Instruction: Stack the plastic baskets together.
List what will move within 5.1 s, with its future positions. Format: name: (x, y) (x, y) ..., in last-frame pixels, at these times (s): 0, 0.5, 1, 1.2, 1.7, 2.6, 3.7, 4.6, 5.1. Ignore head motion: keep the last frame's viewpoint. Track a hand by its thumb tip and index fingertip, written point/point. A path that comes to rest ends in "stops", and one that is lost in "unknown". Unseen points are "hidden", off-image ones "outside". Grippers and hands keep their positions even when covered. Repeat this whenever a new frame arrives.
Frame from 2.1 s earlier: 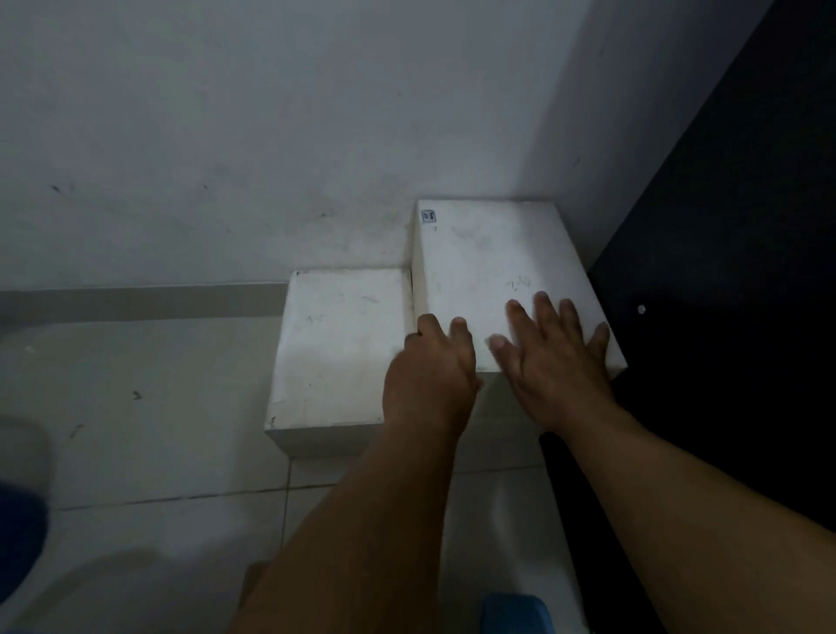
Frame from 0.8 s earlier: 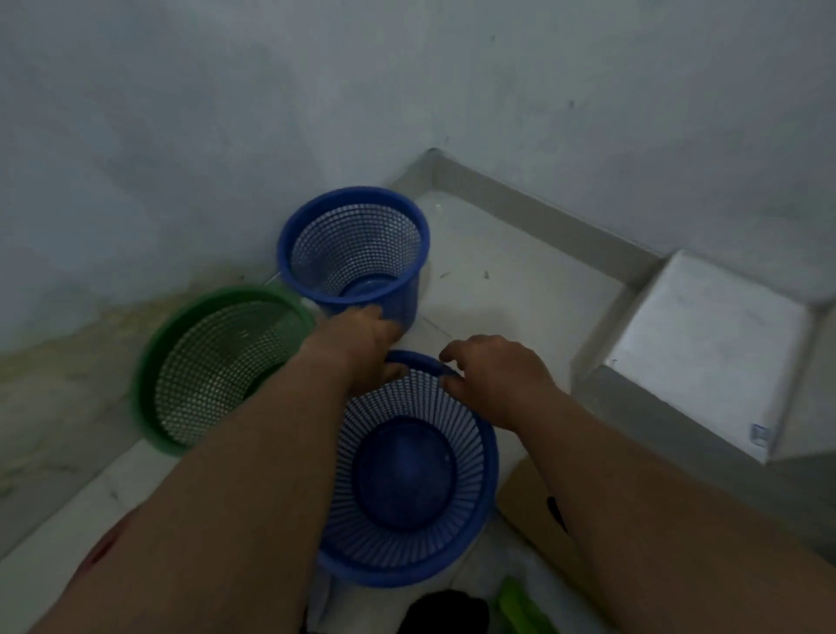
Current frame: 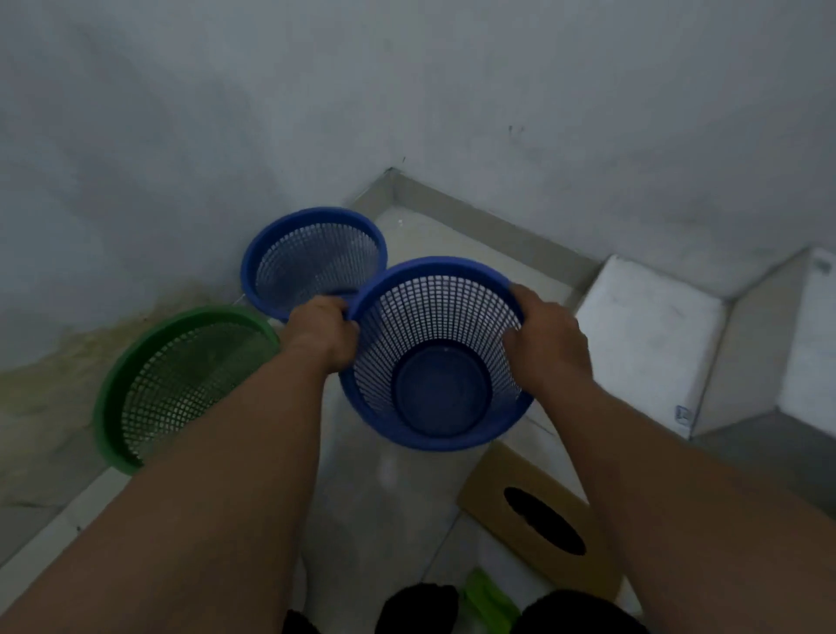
blue plastic basket: (438, 356) (517, 241) (552, 240) (551, 244) (545, 249) (520, 301) stops
blue plastic basket: (313, 264) (313, 264) (313, 264) (313, 264) (313, 264) (321, 278) (507, 86) (524, 275) (524, 275)
green plastic basket: (186, 386) (186, 386) (186, 386) (186, 386) (186, 386) (186, 386) (186, 386) (186, 386) (240, 389)
left hand: (353, 322)/(352, 325) (432, 270)/(423, 273) (488, 243)/(470, 235) (533, 282)/(486, 229) (537, 287)/(495, 227) (310, 323)/(316, 317) (444, 128)/(444, 133) (389, 262)/(388, 256) (104, 466)/(111, 428)
right hand: (511, 325)/(508, 281) (508, 303)/(548, 266) (540, 296)/(570, 296) (539, 295)/(571, 300) (546, 294)/(569, 284) (353, 314)/(341, 294) (561, 150)/(561, 139) (452, 276)/(459, 263) (263, 428)/(271, 402)

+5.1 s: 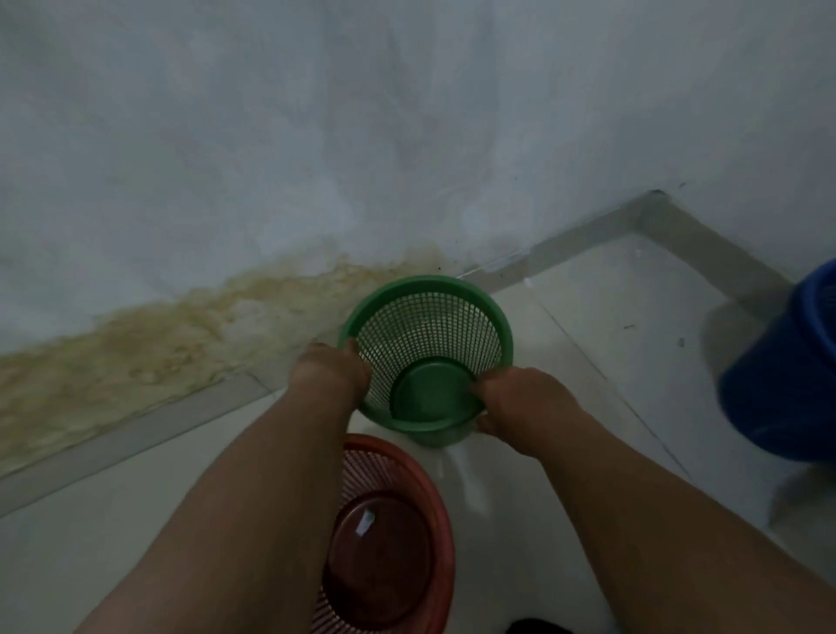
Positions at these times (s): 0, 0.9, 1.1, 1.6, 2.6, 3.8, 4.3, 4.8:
green plastic basket: (427, 359) outside outside outside outside stops
red plastic basket: (381, 539) hidden hidden hidden (370, 558) outside outside outside
left hand: (338, 386)/(347, 354) (760, 85)/(746, 69) outside outside (334, 443)/(338, 428) outside outside outside
right hand: (476, 419)/(486, 395) outside outside outside (422, 511)/(434, 486) outside outside outside

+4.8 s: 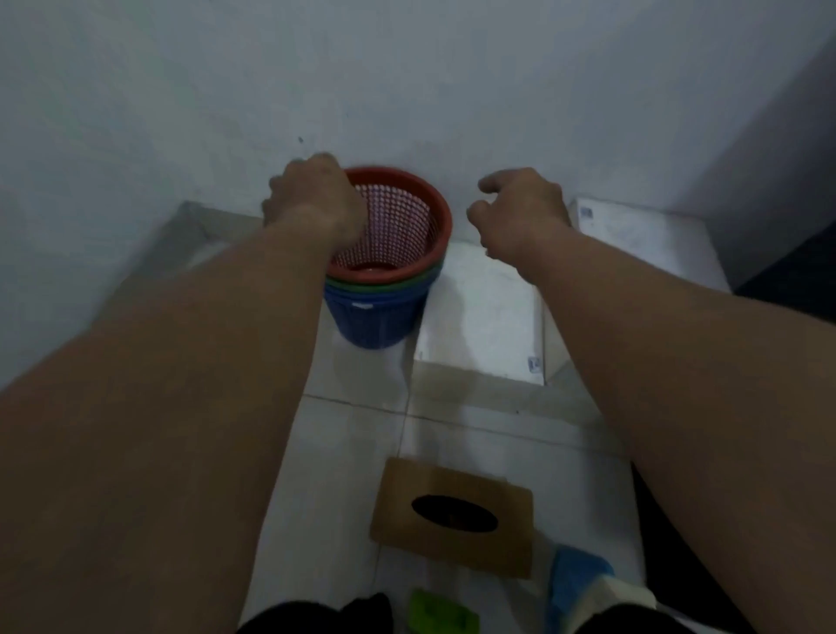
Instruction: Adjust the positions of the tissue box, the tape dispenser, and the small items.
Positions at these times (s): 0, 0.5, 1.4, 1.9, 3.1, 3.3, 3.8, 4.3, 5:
brown tissue box: (455, 515) (455, 515) (474, 436) (544, 439) (594, 444) stops
blue and cream dispenser (hole punch): (590, 591) (590, 591) (590, 591) (590, 591) (590, 591) (639, 606) (531, 541) (486, 440) (485, 443)
left hand: (344, 194)/(325, 177) (432, 442)/(413, 411) (445, 425)/(404, 406) (504, 453)/(477, 416) (540, 546)/(519, 500) (576, 626)/(564, 589) (493, 544)/(477, 535) (463, 425)/(457, 424) (454, 468)/(446, 451)
right hand: (470, 201)/(479, 183) (516, 451)/(529, 444) (510, 442)/(532, 447) (579, 438)/(594, 445) (629, 559)/(631, 550) (630, 615)/(619, 586) (528, 523)/(524, 510) (492, 415)/(488, 400) (509, 433)/(510, 433)

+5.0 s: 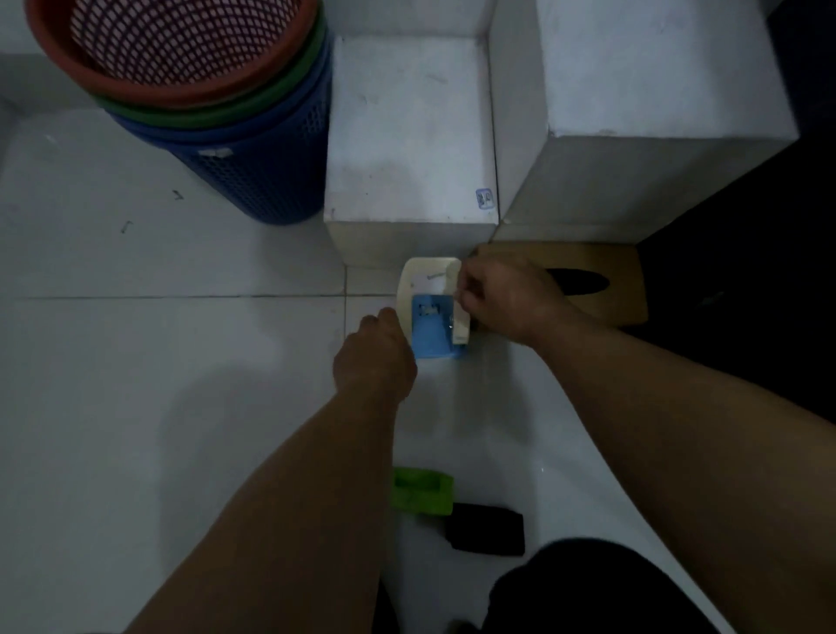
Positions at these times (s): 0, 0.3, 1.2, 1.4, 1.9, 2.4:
small green plastic holder: (422, 492) (443, 498) (504, 424) (546, 387) (565, 356) (571, 347)
small black box: (486, 529) (480, 527) (495, 454) (539, 404) (561, 352) (563, 350)
left hand: (402, 344)/(391, 327) (428, 524)/(430, 479) (477, 426)/(476, 404) (505, 390)/(505, 372) (527, 359)/(523, 347) (546, 351)/(536, 346)
right hand: (458, 292)/(460, 291) (493, 538)/(489, 499) (547, 486)/(530, 459) (593, 423)/(574, 401) (619, 358)/(608, 351) (621, 357)/(604, 349)

